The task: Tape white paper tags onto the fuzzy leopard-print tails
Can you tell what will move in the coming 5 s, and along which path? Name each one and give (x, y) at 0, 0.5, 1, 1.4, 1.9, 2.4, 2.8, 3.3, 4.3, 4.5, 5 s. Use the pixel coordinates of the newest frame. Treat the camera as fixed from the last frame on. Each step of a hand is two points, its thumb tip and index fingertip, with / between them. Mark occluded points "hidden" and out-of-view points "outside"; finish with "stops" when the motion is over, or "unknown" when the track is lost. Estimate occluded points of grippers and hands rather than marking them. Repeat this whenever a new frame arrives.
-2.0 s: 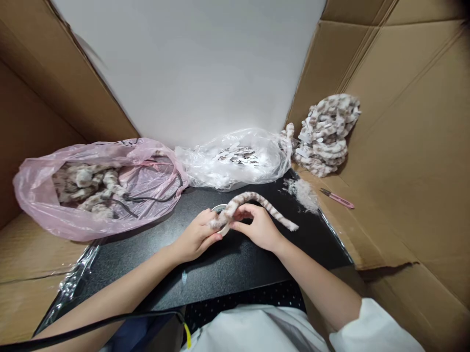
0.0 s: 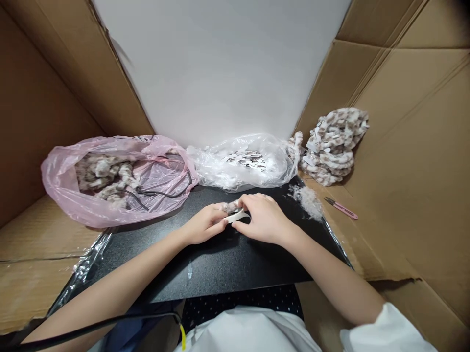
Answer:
fuzzy leopard-print tail: (235, 205) (235, 201) (244, 201) (247, 197) (257, 199) (258, 201) (245, 198) (252, 225) (278, 205) stops
roll of white tape: (234, 214) (230, 210) (229, 203) (226, 209) stops
strip of white tape: hidden hidden (251, 232) (271, 234) (246, 231) (242, 227) (234, 223) (233, 217) (232, 205) (233, 205) (237, 211)
white paper tag: hidden hidden hidden hidden (230, 223) (233, 224) (194, 248) (206, 242) (226, 234) (228, 235) (230, 234)
left hand: (232, 221)/(226, 232) (230, 210)/(214, 221) (226, 204)/(213, 217) (224, 208)/(228, 196) (234, 205)/(230, 207) (239, 214)/(235, 211) (235, 211)/(232, 213) (237, 231)/(241, 233) (235, 218)/(235, 220) (236, 223)/(239, 222) (235, 226)/(245, 222)
right hand: (236, 224)/(241, 214) (242, 214)/(241, 222) (255, 230)/(254, 237) (262, 219)/(263, 220) (237, 216)/(238, 218) (236, 211)/(237, 216) (245, 206)/(246, 203) (233, 220)/(232, 218) (234, 211)/(237, 201) (234, 212)/(239, 202) (239, 217)/(242, 207)

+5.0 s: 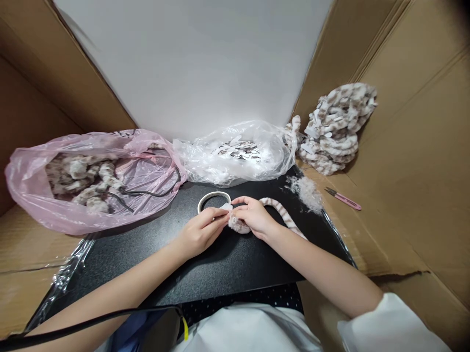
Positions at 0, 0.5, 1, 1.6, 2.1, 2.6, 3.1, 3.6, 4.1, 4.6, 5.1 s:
strip of white tape: (226, 208) (226, 209) (226, 211) (226, 208) (228, 211) (227, 220) (228, 223) (225, 228) (228, 224) (226, 223) (225, 219)
white paper tag: (219, 235) (221, 233) (221, 233) (218, 231) (220, 229) (220, 232) (213, 235) (212, 234) (216, 223) (214, 221) hidden
left hand: (225, 225)/(235, 220) (223, 227)/(235, 222) (225, 224)/(229, 224) (225, 221)/(226, 224) (222, 220)/(222, 224) (222, 221)/(224, 219) (227, 225)/(225, 221) (224, 222)/(220, 221) (223, 224)/(221, 225) (223, 221)/(220, 222) (224, 225)/(222, 218)
right hand: (229, 215)/(232, 204) (228, 215)/(232, 203) (224, 214)/(232, 203) (219, 214)/(232, 201) (222, 219)/(235, 207) (228, 225)/(232, 221) (232, 224)/(234, 226) (233, 231)/(225, 230) (223, 232)/(225, 206) (220, 227)/(220, 207) (225, 216)/(225, 215)

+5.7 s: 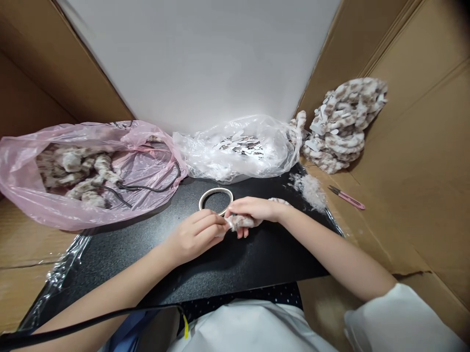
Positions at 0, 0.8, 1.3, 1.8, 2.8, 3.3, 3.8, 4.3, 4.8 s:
strip of white tape: (229, 222) (230, 208) (234, 215) (233, 225) (231, 222) (230, 219) (227, 217) stops
white paper tag: hidden hidden hidden hidden hidden (227, 226) (219, 227) (221, 228) (218, 231)
left hand: (225, 231)/(226, 233) (226, 230)/(233, 231) (225, 224)/(230, 225) (225, 223)/(225, 231) (222, 227)/(222, 230) (226, 220)/(228, 221) (225, 215)/(223, 223) (220, 214)/(220, 215) (221, 217)/(216, 228)
right hand: (225, 210)/(227, 219) (227, 214)/(233, 196) (231, 220)/(238, 204) (236, 225)/(239, 224) (230, 228)/(230, 214) (231, 223)/(227, 207) (228, 218)/(222, 217) (226, 222)/(223, 215) (225, 218)/(223, 214)

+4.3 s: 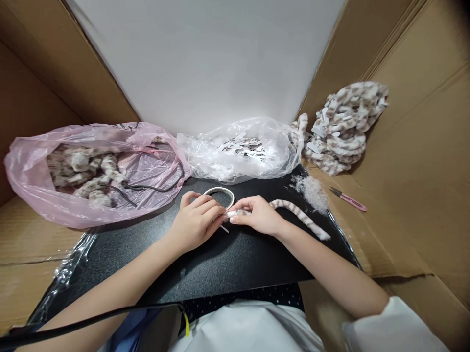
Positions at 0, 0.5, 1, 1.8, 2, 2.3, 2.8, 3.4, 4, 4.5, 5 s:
fuzzy leopard-print tail: (281, 203) (282, 207) (281, 211) (263, 193) (268, 190) (269, 197) (227, 195) (230, 205) (235, 202) (228, 204) (227, 206)
white paper tag: (224, 228) (221, 231) (209, 210) (197, 211) (194, 212) (199, 213) hidden hidden hidden hidden hidden
left hand: (223, 214)/(222, 215) (224, 217)/(218, 228) (197, 196)/(204, 189) (211, 199)/(207, 193) (210, 198)/(197, 193) (214, 202)/(205, 197) (207, 197)/(214, 199) (220, 208)/(222, 201) (226, 206)/(223, 195) (225, 212)/(227, 203) (227, 209)/(233, 204)
right hand: (229, 222)/(226, 215) (228, 218)/(225, 214) (226, 208)/(233, 220) (298, 196)/(290, 188) (351, 172)/(340, 183) (313, 164)/(304, 167) (234, 196)/(228, 202) (235, 207)/(245, 217) (236, 201)/(246, 212) (227, 207)/(231, 220) (226, 210)/(223, 219)

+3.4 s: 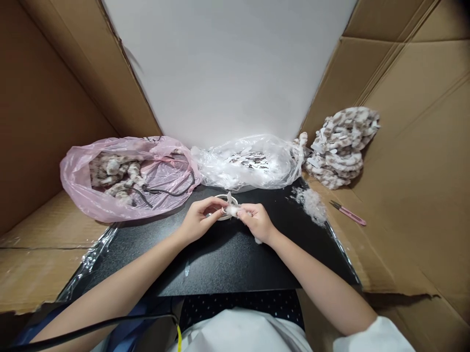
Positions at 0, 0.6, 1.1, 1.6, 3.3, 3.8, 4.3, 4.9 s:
fuzzy leopard-print tail: (234, 209) (238, 207) (232, 209) (231, 211) (247, 214) (230, 214) (231, 221) (223, 235)
white paper tag: hidden hidden hidden hidden (222, 203) hidden hidden (208, 244)
left hand: (225, 211)/(227, 206) (230, 210)/(228, 201) (229, 215)/(231, 208) (231, 213)/(236, 208) (226, 212)/(230, 206) (229, 216)/(232, 210) (228, 225)/(227, 231) (232, 229)/(230, 232)
right hand: (238, 211)/(247, 222) (239, 206)/(248, 217) (231, 212)/(234, 223) (230, 214)/(227, 222) (272, 220)/(265, 230) (232, 218)/(229, 221) (234, 218)/(232, 217) (231, 224)/(230, 222)

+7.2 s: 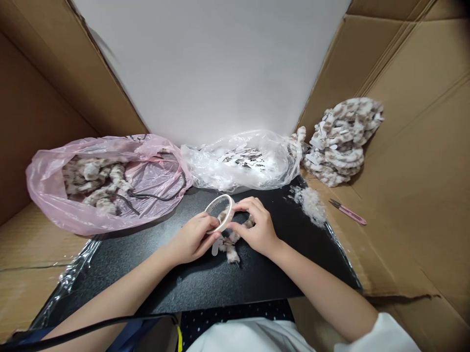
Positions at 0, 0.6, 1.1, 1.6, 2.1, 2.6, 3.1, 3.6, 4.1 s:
fuzzy leopard-print tail: (233, 233) (233, 233) (233, 233) (233, 233) (233, 233) (233, 233) (233, 233) (237, 217) (234, 210)
roll of white tape: (219, 214) (216, 210) (209, 205) (195, 194) (187, 191) (145, 181) (185, 204) stops
strip of white tape: hidden hidden (225, 238) (222, 222) (206, 204) (235, 214) (263, 223) (264, 221) (260, 210)
left hand: (217, 232)/(216, 234) (218, 227)/(216, 229) (207, 217)/(200, 223) (199, 204)/(196, 209) (195, 203)/(192, 208) (176, 179)/(168, 196) (211, 236)/(218, 221) (238, 241)/(236, 244) (236, 222)/(231, 227)
right hand: (227, 224)/(231, 214) (228, 228)/(234, 232) (234, 257)/(243, 254) (239, 232)/(248, 230) (201, 204)/(212, 201) (227, 216)/(226, 222) (236, 261)/(249, 218) (246, 235)/(249, 210) (257, 214)/(255, 203)

